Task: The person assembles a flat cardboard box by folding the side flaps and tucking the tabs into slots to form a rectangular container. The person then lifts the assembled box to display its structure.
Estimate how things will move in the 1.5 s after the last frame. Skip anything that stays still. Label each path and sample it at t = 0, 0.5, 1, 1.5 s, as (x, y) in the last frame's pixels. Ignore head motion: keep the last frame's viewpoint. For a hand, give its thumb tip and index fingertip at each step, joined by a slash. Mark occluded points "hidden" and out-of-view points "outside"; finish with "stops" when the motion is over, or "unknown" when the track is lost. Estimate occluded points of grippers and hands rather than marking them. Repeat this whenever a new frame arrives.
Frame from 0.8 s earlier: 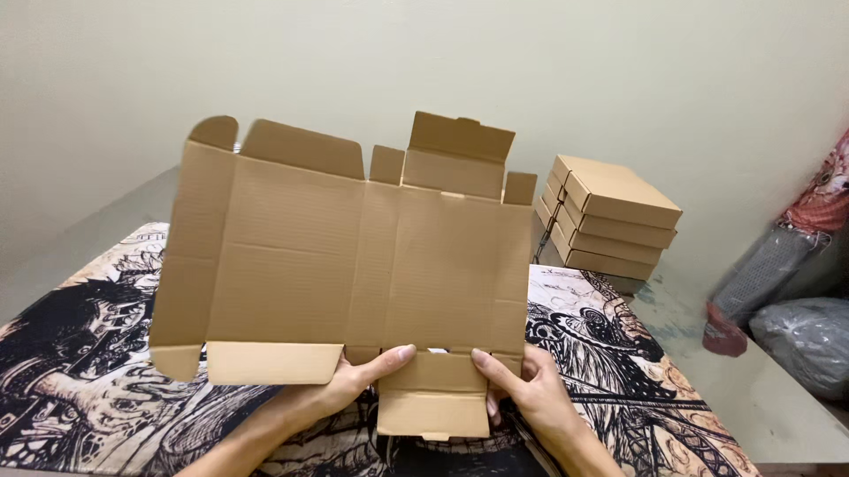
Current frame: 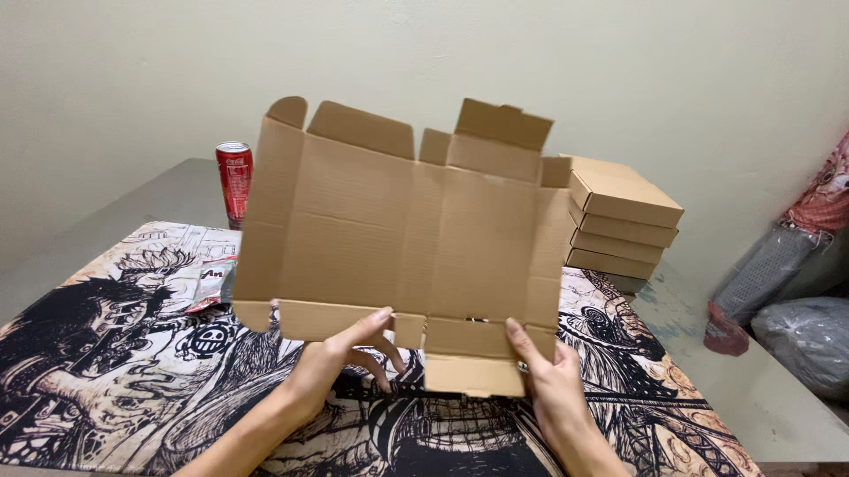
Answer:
flat brown cardboard box blank: (405, 245) (437, 246) (433, 239) (447, 237)
left hand: (386, 316)/(410, 347) (381, 321)/(392, 329) (355, 307)/(345, 309) (386, 327)/(375, 309)
right hand: (517, 335)/(525, 337) (545, 324)/(543, 335) (549, 323)/(545, 325) (569, 325)/(570, 329)

